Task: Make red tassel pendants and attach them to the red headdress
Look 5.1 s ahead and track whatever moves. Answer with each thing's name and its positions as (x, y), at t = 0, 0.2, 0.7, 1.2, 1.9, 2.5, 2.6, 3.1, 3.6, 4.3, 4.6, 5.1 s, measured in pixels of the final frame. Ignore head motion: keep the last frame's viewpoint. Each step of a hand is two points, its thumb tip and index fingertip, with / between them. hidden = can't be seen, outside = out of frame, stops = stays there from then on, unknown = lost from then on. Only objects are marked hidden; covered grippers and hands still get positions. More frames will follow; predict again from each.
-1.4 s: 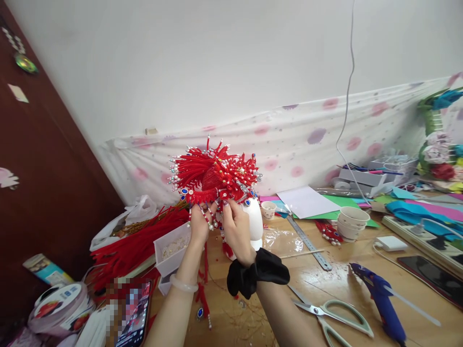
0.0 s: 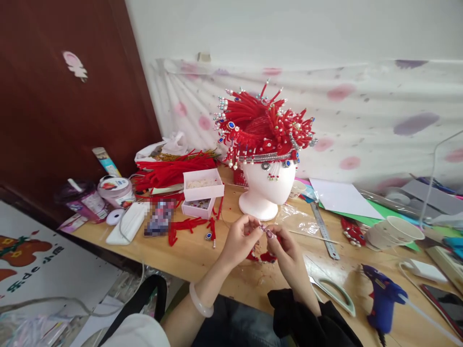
white foam mannequin head: (266, 186) (266, 186) (257, 175) (253, 167) (260, 178) (258, 183) stops
red beaded headdress: (265, 127) (265, 127) (239, 128) (237, 127) (270, 123) stops
red beaded tassel pendant: (263, 255) (267, 251) (269, 223) (271, 202) (278, 219) (280, 223) (282, 223) (291, 236) (276, 262) (267, 263) (268, 263) (270, 274)
short red pipe cleaner: (213, 227) (213, 227) (213, 227) (213, 227) (213, 227) (213, 227) (213, 227) (213, 227) (213, 227) (210, 226) (218, 220) (243, 230)
left hand: (266, 227)/(260, 228) (258, 236)/(256, 235) (247, 183)/(228, 166) (260, 168)/(238, 166) (263, 187)/(244, 163) (256, 190)/(240, 162) (256, 189)/(239, 161) (236, 215)/(234, 208) (174, 239)/(177, 236) (213, 226)/(213, 230) (222, 225)/(216, 217) (246, 234)/(244, 233)
right hand: (268, 232)/(264, 233) (272, 224)/(271, 228) (281, 164)/(279, 170) (276, 165)/(274, 170) (282, 182)/(277, 188) (288, 185)/(284, 195) (290, 185)/(286, 196) (308, 200)/(302, 210) (295, 225)/(297, 232) (266, 247)/(266, 250) (268, 244)/(266, 246) (282, 250)/(273, 250)

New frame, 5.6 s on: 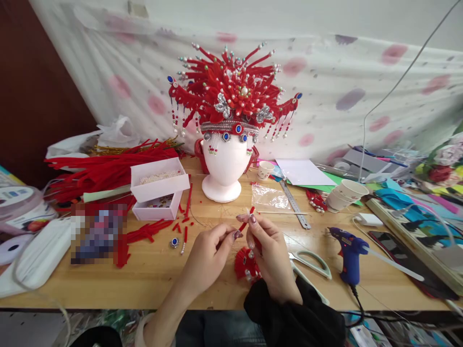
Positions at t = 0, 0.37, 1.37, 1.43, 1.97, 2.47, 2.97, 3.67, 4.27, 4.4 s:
short red pipe cleaner: (245, 221) (259, 222) (245, 224) (244, 223) (240, 226) (241, 226) (245, 227) (229, 239) (234, 243) (234, 242)
left hand: (237, 233)/(242, 242) (195, 225)/(199, 201) (239, 229)/(235, 219) (241, 228)/(236, 221) (226, 220)/(223, 225) (231, 226)/(230, 227) (206, 220)/(204, 238) (225, 228)/(225, 230) (226, 234)/(221, 232) (221, 233)/(218, 230)
right hand: (247, 216)/(239, 221) (265, 210)/(261, 212) (244, 223)/(240, 234) (242, 225)/(239, 236) (237, 233)/(229, 237) (236, 235)/(230, 238) (242, 238)/(238, 242) (233, 253)/(237, 266) (250, 260)/(252, 270) (254, 262)/(255, 270)

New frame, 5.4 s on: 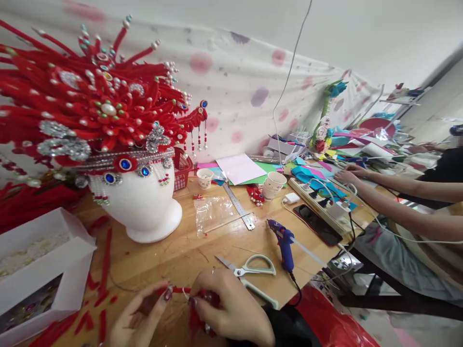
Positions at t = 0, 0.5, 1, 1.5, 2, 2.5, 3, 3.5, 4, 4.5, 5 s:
red beaded tassel pendant: (204, 310) (217, 324) (205, 331) (202, 328) (199, 331) outside outside outside outside outside outside
short red pipe cleaner: (179, 290) (163, 309) (178, 305) (175, 308) (168, 307) (154, 305) (168, 316) (181, 316) (186, 316) (164, 323) (128, 325)
left hand: (167, 294)/(163, 286) (152, 318)/(138, 307) (166, 306)/(160, 294) (163, 310)/(156, 301) (186, 309)/(171, 291) (175, 318)/(158, 283) (177, 344)/(188, 286) (178, 328)/(201, 326) (176, 318)/(201, 305) (162, 340)/(179, 315) (108, 323)/(129, 325)
right hand: (197, 307)/(189, 311) (224, 295)/(219, 293) (203, 307)/(192, 306) (198, 309)/(189, 308) (197, 314)/(184, 313) (191, 326)/(182, 313) outside outside/(196, 337) (184, 336)/(194, 335) (170, 335)/(166, 343) (127, 317)/(130, 308)

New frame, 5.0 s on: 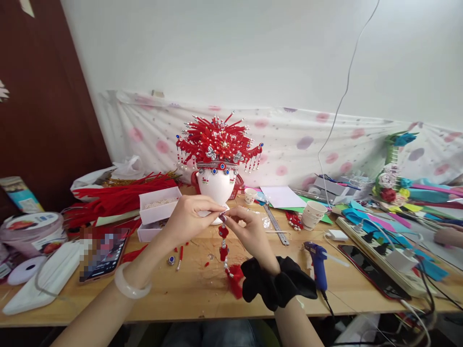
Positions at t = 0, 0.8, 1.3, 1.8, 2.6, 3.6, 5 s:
red beaded tassel pendant: (226, 256) (184, 179) (197, 183) (184, 168) (213, 245) (231, 234) (240, 250)
short red pipe cleaner: (223, 218) hidden hidden hidden (228, 212) (246, 200) (240, 204)
left hand: (220, 210)/(228, 212) (182, 128)/(191, 125) (194, 142)/(205, 134) (185, 140)/(191, 119) (221, 211)/(231, 183) (243, 211)/(235, 193) (241, 212)/(228, 189)
right hand: (222, 216)/(219, 219) (207, 218)/(206, 222) (209, 222)/(209, 227) (219, 209)/(216, 210) (240, 211)/(235, 219) (240, 217)/(236, 219) (241, 220)/(234, 222)

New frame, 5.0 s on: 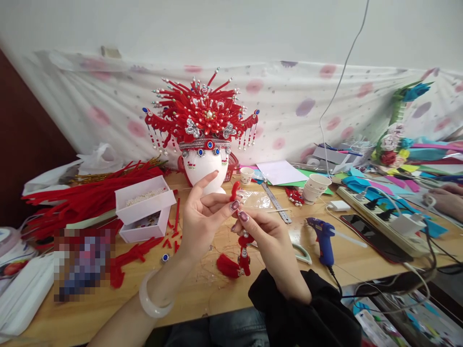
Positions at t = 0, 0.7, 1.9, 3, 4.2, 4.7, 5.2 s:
short red pipe cleaner: (235, 193) (220, 226) (214, 238) (209, 237) (212, 242) (211, 240) (210, 239)
blue hot glue gun: (323, 238) (323, 238) (323, 238) (281, 244) (250, 257) (251, 257) (304, 230)
left hand: (238, 204)/(218, 174) (227, 228)/(226, 222) (217, 236)/(218, 241) (212, 236)/(210, 241) (212, 244)/(212, 248) (213, 242)/(211, 245) (211, 240)/(210, 244)
right hand: (239, 215)/(231, 216) (239, 237)/(244, 249) (239, 241)/(235, 244) (263, 257)/(267, 258) (237, 262)/(248, 266) (239, 263)/(248, 264) (289, 229)/(295, 240)

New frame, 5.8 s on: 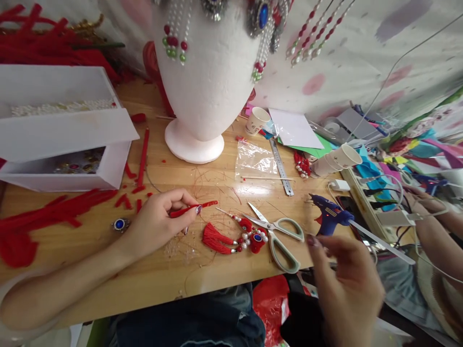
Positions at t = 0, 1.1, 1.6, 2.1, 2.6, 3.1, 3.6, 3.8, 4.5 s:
red beaded tassel pendant: (239, 239) (248, 246) (258, 249) (257, 242) (245, 223) (248, 249) (213, 244) (200, 223) (268, 253)
short red pipe cleaner: (195, 207) (194, 206) (194, 207) (194, 208) (200, 209) (232, 215) (205, 152) (192, 119) (262, 200)
left hand: (199, 209)/(196, 213) (197, 209)/(195, 210) (198, 208)/(195, 211) (199, 209)/(195, 213) (202, 212)/(204, 213) (250, 226)/(248, 222) (209, 179)/(206, 175) (196, 156)/(190, 151) (257, 219)/(245, 211)
right hand: (305, 236)/(312, 239) (261, 236)/(265, 234) (295, 224)/(286, 221) (284, 205)/(278, 210) (265, 183)/(261, 180) (256, 192)/(264, 188) (314, 176)/(311, 181) (318, 182)/(314, 170) (296, 177)/(274, 173)

